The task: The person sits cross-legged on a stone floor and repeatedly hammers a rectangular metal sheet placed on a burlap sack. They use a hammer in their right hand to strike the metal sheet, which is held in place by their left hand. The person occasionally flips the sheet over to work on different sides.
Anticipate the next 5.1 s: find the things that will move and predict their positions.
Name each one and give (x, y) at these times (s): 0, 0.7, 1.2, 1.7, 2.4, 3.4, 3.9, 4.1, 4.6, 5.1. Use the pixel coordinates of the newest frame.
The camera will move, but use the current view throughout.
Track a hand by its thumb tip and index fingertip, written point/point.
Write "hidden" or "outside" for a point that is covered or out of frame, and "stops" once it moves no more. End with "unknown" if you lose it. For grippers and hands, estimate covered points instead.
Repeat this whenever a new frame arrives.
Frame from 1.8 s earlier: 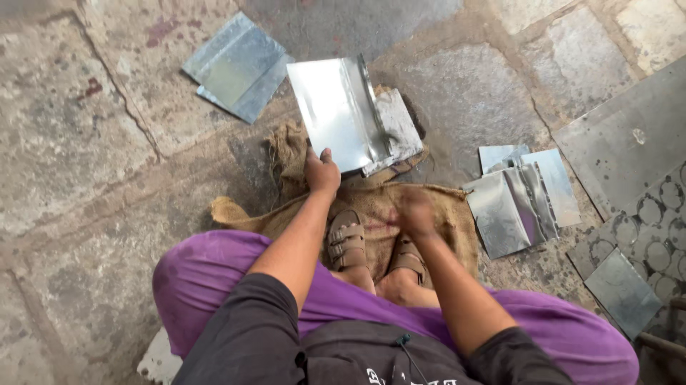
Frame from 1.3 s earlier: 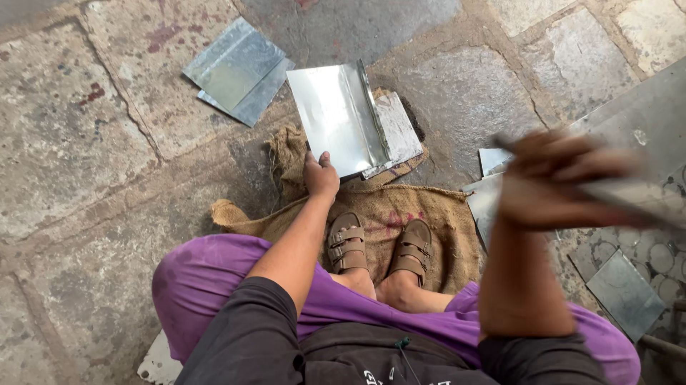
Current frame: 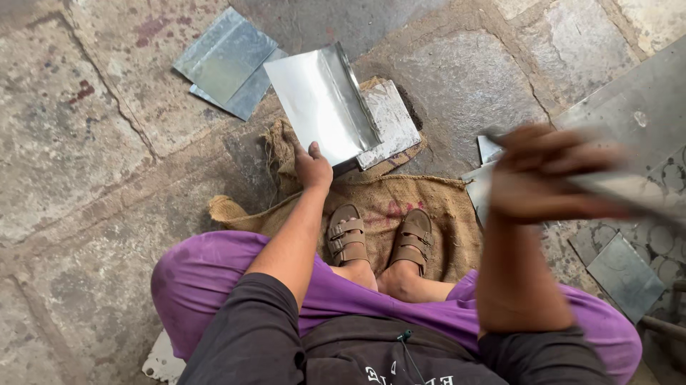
shiny metal sheet with bent edge: (324, 104) (328, 105) (327, 109) (330, 102) (329, 104) (323, 96) (324, 93) stops
dark iron hammer: (611, 195) (582, 215) (622, 142) (448, 113) (461, 134) (587, 159) (454, 110) (513, 184) (510, 131) (429, 115)
left hand: (313, 140)/(294, 140) (315, 140)/(300, 139) (314, 141)/(300, 138) (328, 144)/(301, 137) (325, 145)/(298, 137) (311, 139)/(287, 122) (312, 136)/(287, 121) (314, 135)/(290, 116) stops
right hand: (550, 186)/(510, 162) (493, 171)/(468, 169) (574, 172)/(541, 146) (445, 156)/(435, 173) (441, 177)/(430, 185) (510, 179)/(494, 167) (450, 163)/(438, 172) (458, 189)/(447, 181) (470, 175)/(455, 177) (429, 160)/(424, 173)

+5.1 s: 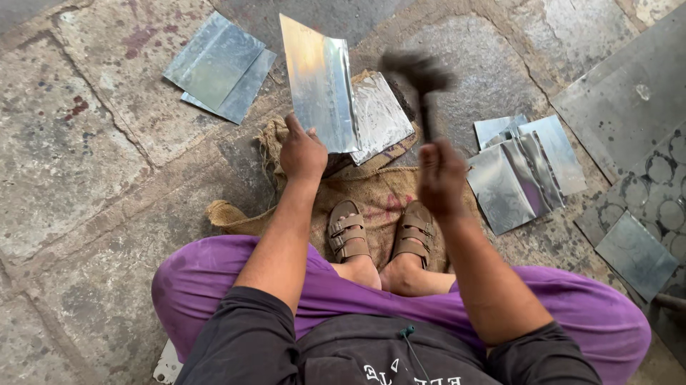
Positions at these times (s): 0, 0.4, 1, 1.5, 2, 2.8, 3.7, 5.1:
dark iron hammer: (423, 105) (390, 161) (378, 162) (438, 172) (514, 164) (384, 153) (497, 81) (524, 176)
right hand: (426, 151)/(423, 164) (399, 177)/(400, 186) (388, 177)/(396, 178) (414, 181)/(415, 177) (451, 175)/(445, 168) (399, 171)/(399, 176) (458, 141)/(445, 145) (451, 160)/(454, 160)

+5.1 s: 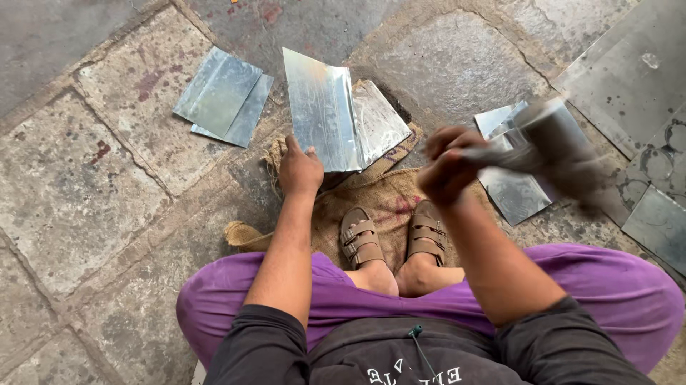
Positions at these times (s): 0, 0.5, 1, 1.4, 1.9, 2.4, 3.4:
dark iron hammer: (520, 159) (492, 81) (396, 90) (377, 144) (477, 154) (521, 69) (389, 111)
right hand: (443, 154)/(447, 153) (444, 137)/(440, 134) (410, 135)/(409, 143) (393, 157)/(395, 155) (431, 148)/(427, 149) (451, 123)/(445, 123) (396, 145)/(399, 145)

